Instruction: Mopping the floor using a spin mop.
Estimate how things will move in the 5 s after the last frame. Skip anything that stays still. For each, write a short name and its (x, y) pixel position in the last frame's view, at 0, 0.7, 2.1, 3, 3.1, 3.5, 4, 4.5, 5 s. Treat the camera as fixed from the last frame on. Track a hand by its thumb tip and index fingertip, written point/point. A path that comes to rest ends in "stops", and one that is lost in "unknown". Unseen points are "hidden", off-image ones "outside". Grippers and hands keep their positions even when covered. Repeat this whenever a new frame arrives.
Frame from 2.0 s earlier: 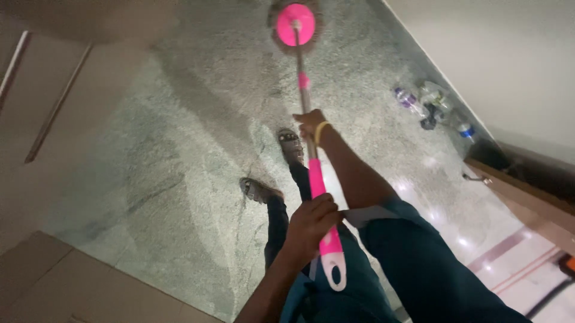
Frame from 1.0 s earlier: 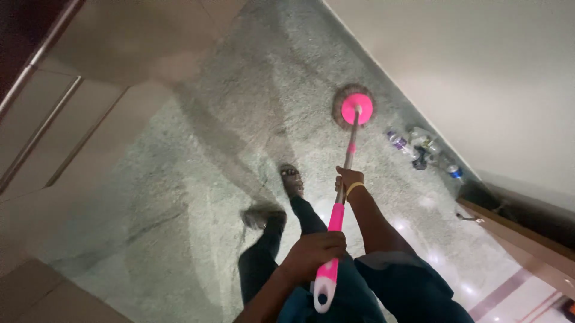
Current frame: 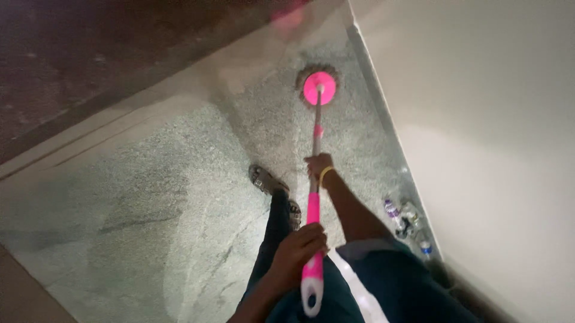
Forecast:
pink spin mop: (315, 157) (305, 160) (328, 157) (264, 195) (288, 181) (354, 145) (291, 176) (149, 284) (173, 276)
left hand: (322, 257)/(324, 248) (316, 258)/(317, 251) (374, 247)/(378, 241) (339, 268)/(335, 257) (363, 265)/(363, 252) (379, 240)/(386, 233) (321, 273)/(325, 270) outside outside
right hand: (308, 157)/(305, 160) (290, 195)/(301, 189) (326, 181)/(338, 183) (285, 206)/(287, 204) (301, 198)/(304, 197) (347, 168)/(356, 167) (298, 190)/(295, 187) (197, 261)/(192, 261) (209, 263)/(211, 257)

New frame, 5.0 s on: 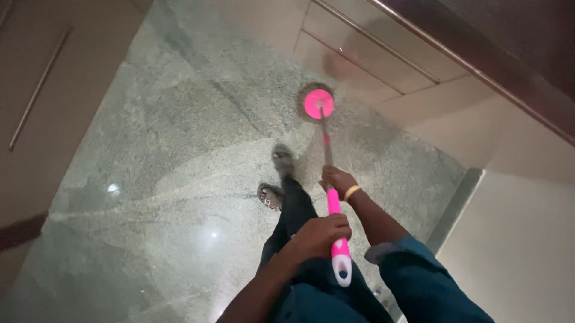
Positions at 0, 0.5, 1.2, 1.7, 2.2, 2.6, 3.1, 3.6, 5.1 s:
pink spin mop: (329, 165) (352, 177) (187, 79) (205, 85) (255, 99) (180, 48) (103, 44) (111, 102) (53, 129)
left hand: (341, 246)/(343, 238) (324, 213)/(328, 214) (163, 141)/(173, 137) (189, 156)/(184, 144) (209, 124)/(221, 119) (117, 70)/(122, 67) (68, 91)/(68, 90) (131, 139)/(125, 131) (39, 180)/(31, 169)
right hand: (321, 183)/(324, 182) (335, 191)/(339, 192) (192, 115)/(191, 110) (208, 122)/(203, 114) (259, 122)/(262, 118) (198, 76)/(196, 74) (126, 85)/(130, 84) (143, 138)/(149, 132) (112, 150)/(113, 148)

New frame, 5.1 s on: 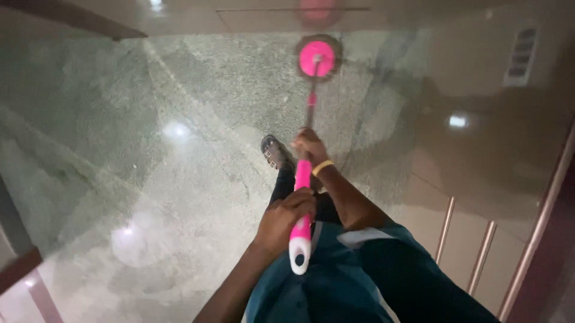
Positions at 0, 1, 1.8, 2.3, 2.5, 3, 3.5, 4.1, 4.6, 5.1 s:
pink spin mop: (308, 129) (405, 116) (459, 116) (466, 116) (464, 117) (464, 123) (451, 148) (432, 214) (480, 148) (483, 72)
left hand: (309, 224)/(314, 213) (466, 207)/(465, 192) (494, 201)/(511, 194) (490, 206)/(513, 200) (486, 208)/(509, 203) (483, 215)/(503, 212) (442, 233)/(456, 231) (460, 247)/(462, 233) (522, 192)/(538, 180) (496, 144)/(516, 126)
right hand: (293, 147)/(296, 146) (376, 138)/(382, 136) (437, 144)/(439, 140) (451, 137)/(456, 141) (448, 140)/(454, 143) (448, 146)/(454, 151) (422, 163)/(426, 162) (393, 205)/(396, 210) (434, 146)/(436, 146) (434, 90)/(439, 89)

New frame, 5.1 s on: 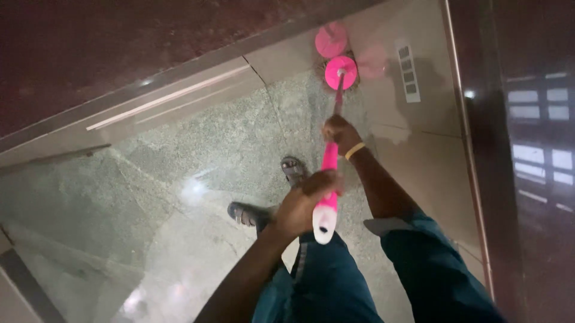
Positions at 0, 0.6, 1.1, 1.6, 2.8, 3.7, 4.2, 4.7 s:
pink spin mop: (335, 124) (303, 161) (176, 247) (146, 254) (29, 282) (59, 308) outside outside
left hand: (334, 209)/(338, 192) (300, 251)/(302, 241) outside (166, 319)/(157, 312) outside outside outside outside
right hand: (325, 136)/(328, 135) (308, 160)/(308, 157) (194, 246)/(194, 236) (177, 235)/(179, 227) (84, 252)/(83, 252) (94, 269)/(95, 267) outside outside

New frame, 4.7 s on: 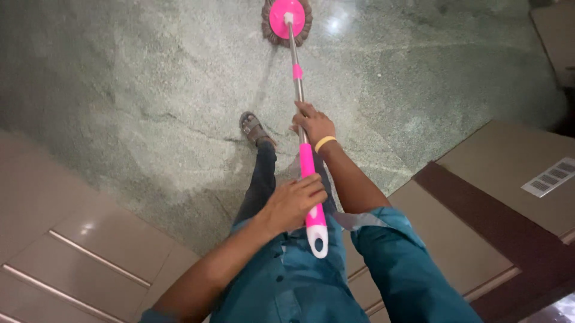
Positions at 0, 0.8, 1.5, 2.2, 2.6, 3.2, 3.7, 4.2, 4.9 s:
pink spin mop: (301, 108) (423, 173) (379, 109) (158, 10) outside outside outside outside outside
left hand: (315, 211)/(321, 198) (394, 245)/(413, 236) (357, 155)/(368, 137) (161, 97)/(143, 76) (237, 42)/(242, 19) (277, 11)/(286, 4) outside outside outside
right hand: (293, 130)/(297, 122) (395, 170)/(395, 169) (363, 113)/(361, 118) (188, 59)/(192, 46) (227, 11)/outside outside outside outside outside

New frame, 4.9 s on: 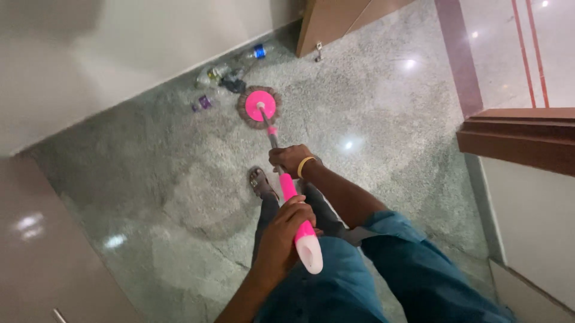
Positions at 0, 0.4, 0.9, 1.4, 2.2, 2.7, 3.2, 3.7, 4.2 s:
pink spin mop: (278, 154) (305, 126) (359, 141) (423, 170) (438, 210) (468, 163) (529, 85) (571, 77) outside
left hand: (320, 234)/(311, 222) (338, 208)/(340, 198) (393, 227)/(403, 221) (398, 240)/(407, 232) (440, 233)/(449, 228) (495, 157)/(519, 154) (572, 73)/outside outside outside
right hand: (278, 168)/(276, 165) (307, 145)/(299, 140) (345, 159)/(342, 155) (391, 178)/(395, 177) (407, 208)/(403, 209) (420, 170)/(424, 169) (460, 104)/(464, 105) (500, 108)/(497, 108) (513, 97)/(514, 95)

